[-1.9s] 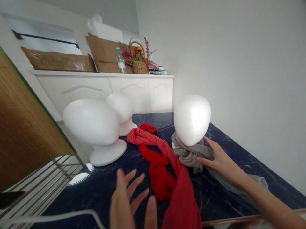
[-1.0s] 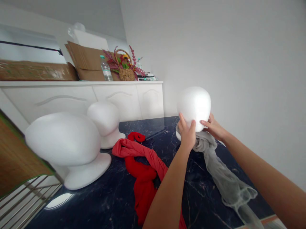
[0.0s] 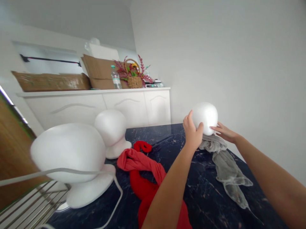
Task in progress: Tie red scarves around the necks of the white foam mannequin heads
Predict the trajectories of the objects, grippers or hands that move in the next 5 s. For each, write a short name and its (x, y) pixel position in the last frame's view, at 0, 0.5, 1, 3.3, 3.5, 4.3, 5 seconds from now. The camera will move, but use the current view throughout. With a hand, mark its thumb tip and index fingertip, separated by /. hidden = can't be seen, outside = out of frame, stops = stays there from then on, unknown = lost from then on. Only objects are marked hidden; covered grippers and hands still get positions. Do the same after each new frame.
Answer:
white foam mannequin head: (74, 160) (74, 160) (73, 159) (216, 189) stops
coral red scarf: (157, 169) (157, 169) (165, 180) (240, 190) (247, 181) (245, 200) outside
left hand: (201, 124)/(193, 111) (102, 154)/(54, 155) (94, 180)/(47, 174) (165, 157)/(161, 156) (151, 164)/(151, 163) (153, 180)/(163, 181) unknown
right hand: (212, 127)/(210, 121) (170, 149)/(171, 145) (151, 163)/(151, 162) unknown

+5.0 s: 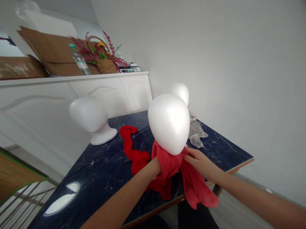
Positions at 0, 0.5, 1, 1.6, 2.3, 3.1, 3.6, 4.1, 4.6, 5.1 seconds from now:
white foam mannequin head: (169, 126) (169, 126) (169, 126) (169, 126) (169, 126) (169, 126) (169, 126) (169, 126) (159, 129) (162, 129)
coral red scarf: (177, 163) (177, 165) (177, 165) (177, 160) (173, 160) (171, 162) (169, 165) (169, 167) (174, 171) (172, 174)
right hand: (184, 158)/(178, 156) (191, 156)/(189, 160) (184, 164)/(183, 162) (187, 158)/(180, 153) (185, 157)/(177, 153) (186, 157)/(183, 155) (186, 154)/(183, 153) (186, 155)/(182, 151) (166, 149)/(171, 106) (182, 167)/(190, 144)

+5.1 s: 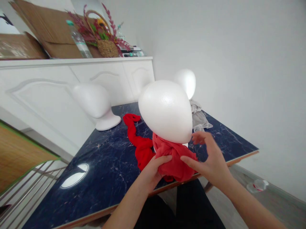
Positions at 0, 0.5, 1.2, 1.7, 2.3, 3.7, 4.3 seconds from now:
coral red scarf: (174, 159) (171, 156) (171, 158) (178, 157) (178, 156) (178, 152) (185, 154)
left hand: (172, 156)/(174, 149) (168, 164)/(172, 155) (168, 170)/(164, 165) (195, 189)/(195, 176) (178, 169)/(185, 182) (169, 164)/(177, 175) (163, 155)/(136, 133)
right hand: (185, 152)/(195, 130) (197, 142)/(196, 141) (181, 169)/(183, 153) (187, 154)/(191, 148) (192, 149)/(192, 145) (196, 147)/(190, 138) (203, 147)/(206, 126)

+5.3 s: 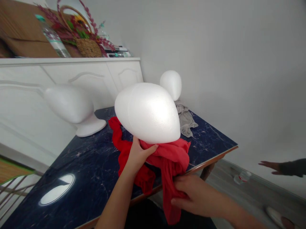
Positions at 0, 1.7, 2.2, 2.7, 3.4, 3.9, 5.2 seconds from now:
white foam mannequin head: (149, 116) (187, 95) stops
coral red scarf: (169, 159) (182, 125) (181, 125) (182, 123) (184, 120) stops
white foam mannequin head: (73, 108) (73, 108) (73, 108) (73, 111) (72, 108) (76, 103) (125, 123)
bright red scarf: (124, 153) (124, 153) (124, 153) (124, 153) (139, 135) (129, 41) hidden
right hand: (175, 203)/(181, 202) (182, 114)/(192, 110) (184, 115)/(203, 106) unknown

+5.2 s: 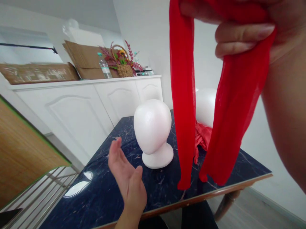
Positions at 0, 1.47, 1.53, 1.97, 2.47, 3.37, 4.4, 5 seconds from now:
bright red scarf: (225, 13) (174, 138) (174, 139) (175, 138) (174, 141) (169, 157) (159, 164) (157, 164)
right hand: outside (176, 144)/(178, 143) (178, 147)/(181, 147) (181, 144)/(185, 144) (183, 146)/(187, 147) unknown

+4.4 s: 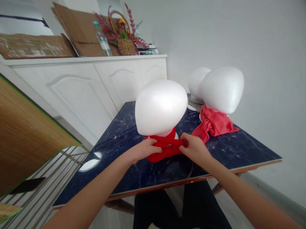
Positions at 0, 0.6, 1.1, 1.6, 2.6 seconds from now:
white foam mannequin head: (161, 111) (161, 111) (161, 111) (161, 111) (172, 113)
bright red scarf: (166, 146) (164, 146) (167, 149) (178, 147) (179, 146)
left hand: (162, 152)/(166, 151) (150, 150)/(151, 150) (143, 170)/(150, 173) (168, 214)/(173, 205) (173, 139)/(167, 127)
right hand: (184, 147)/(182, 145) (186, 137)/(184, 138) (188, 133)/(186, 134) (189, 136)/(188, 131) (183, 164)/(181, 164)

